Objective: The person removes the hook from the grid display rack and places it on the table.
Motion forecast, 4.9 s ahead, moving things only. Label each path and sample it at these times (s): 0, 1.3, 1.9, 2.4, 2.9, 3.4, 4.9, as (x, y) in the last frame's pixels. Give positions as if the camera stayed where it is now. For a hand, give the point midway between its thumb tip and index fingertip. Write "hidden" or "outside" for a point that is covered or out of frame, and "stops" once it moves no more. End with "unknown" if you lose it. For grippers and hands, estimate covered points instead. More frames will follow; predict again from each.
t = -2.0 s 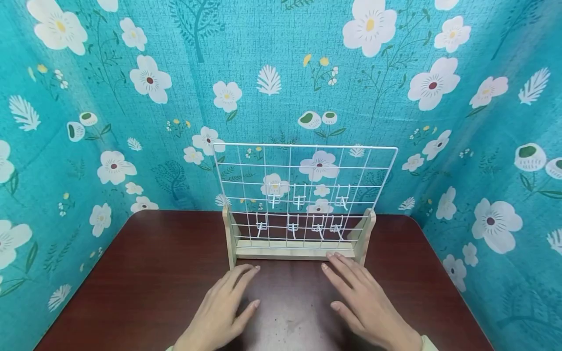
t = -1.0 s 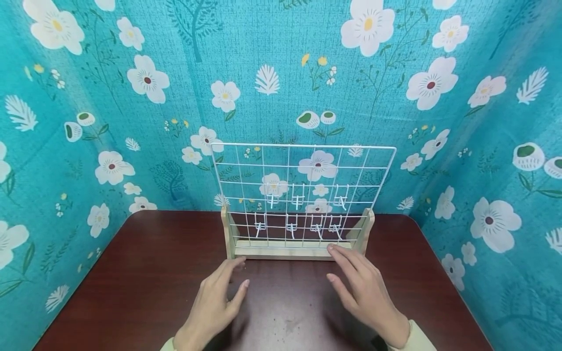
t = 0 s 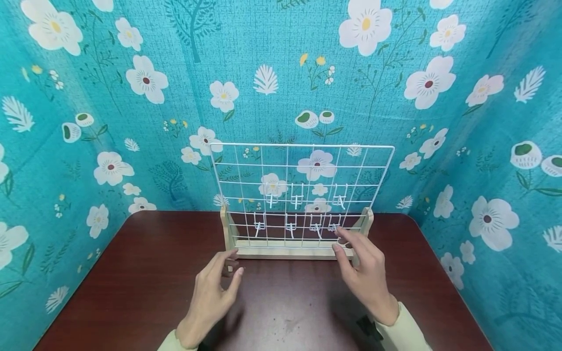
left hand: (244, 260) (230, 243) (225, 235) (221, 226) (220, 215) (223, 210) (228, 207)
right hand: (340, 237) (349, 219) (350, 213) (350, 209) (351, 207) (350, 206) (344, 206)

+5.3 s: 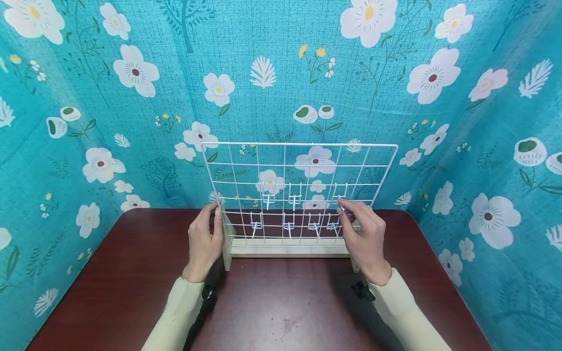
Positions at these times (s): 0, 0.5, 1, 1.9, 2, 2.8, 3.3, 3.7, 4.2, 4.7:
white metal hook: (341, 196) (341, 196) (341, 196) (346, 193) (348, 194) (357, 214) (358, 228) (360, 233) (362, 241) (361, 247)
right hand: (342, 206) (345, 203) (346, 203) (351, 199) (354, 201) (363, 225) (366, 237) (367, 240) (369, 249) (369, 254)

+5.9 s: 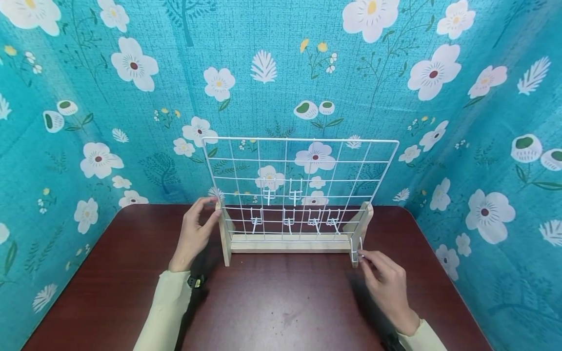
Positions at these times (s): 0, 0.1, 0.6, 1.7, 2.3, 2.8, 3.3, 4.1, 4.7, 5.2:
white metal hook: (357, 251) (356, 251) (354, 255) (345, 267) (342, 270) (339, 268) (337, 269) (335, 272) stops
right hand: (365, 255) (365, 256) (363, 259) (354, 270) (350, 272) (346, 274) (341, 280) stops

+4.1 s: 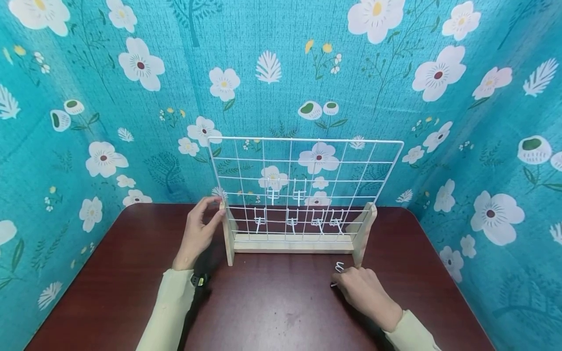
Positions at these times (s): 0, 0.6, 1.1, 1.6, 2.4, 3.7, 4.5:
right hand: (344, 285) (343, 284) (345, 285) (340, 280) (333, 269) (335, 254) (336, 249)

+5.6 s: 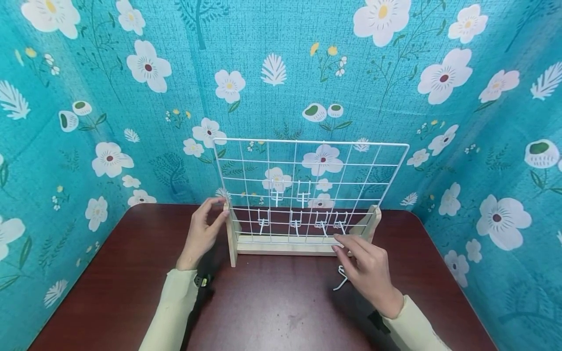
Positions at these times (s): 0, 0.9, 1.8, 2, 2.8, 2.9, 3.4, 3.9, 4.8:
right hand: (338, 242) (334, 232) (326, 225) (324, 222) (320, 216) (320, 216) (316, 211) (311, 208) (307, 205)

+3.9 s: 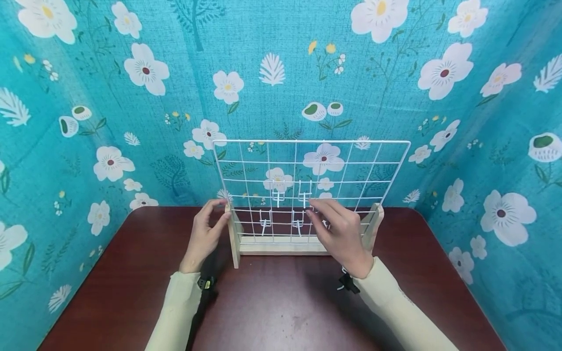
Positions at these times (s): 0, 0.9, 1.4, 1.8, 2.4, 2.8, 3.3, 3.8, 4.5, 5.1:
white metal hook: (305, 194) (305, 194) (305, 193) (305, 193) (307, 190) (309, 188) (309, 191) (314, 202) (315, 217) (315, 225)
right hand: (312, 208) (308, 204) (307, 206) (308, 205) (309, 200) (311, 197) (311, 202) (316, 214) (318, 228) (319, 235)

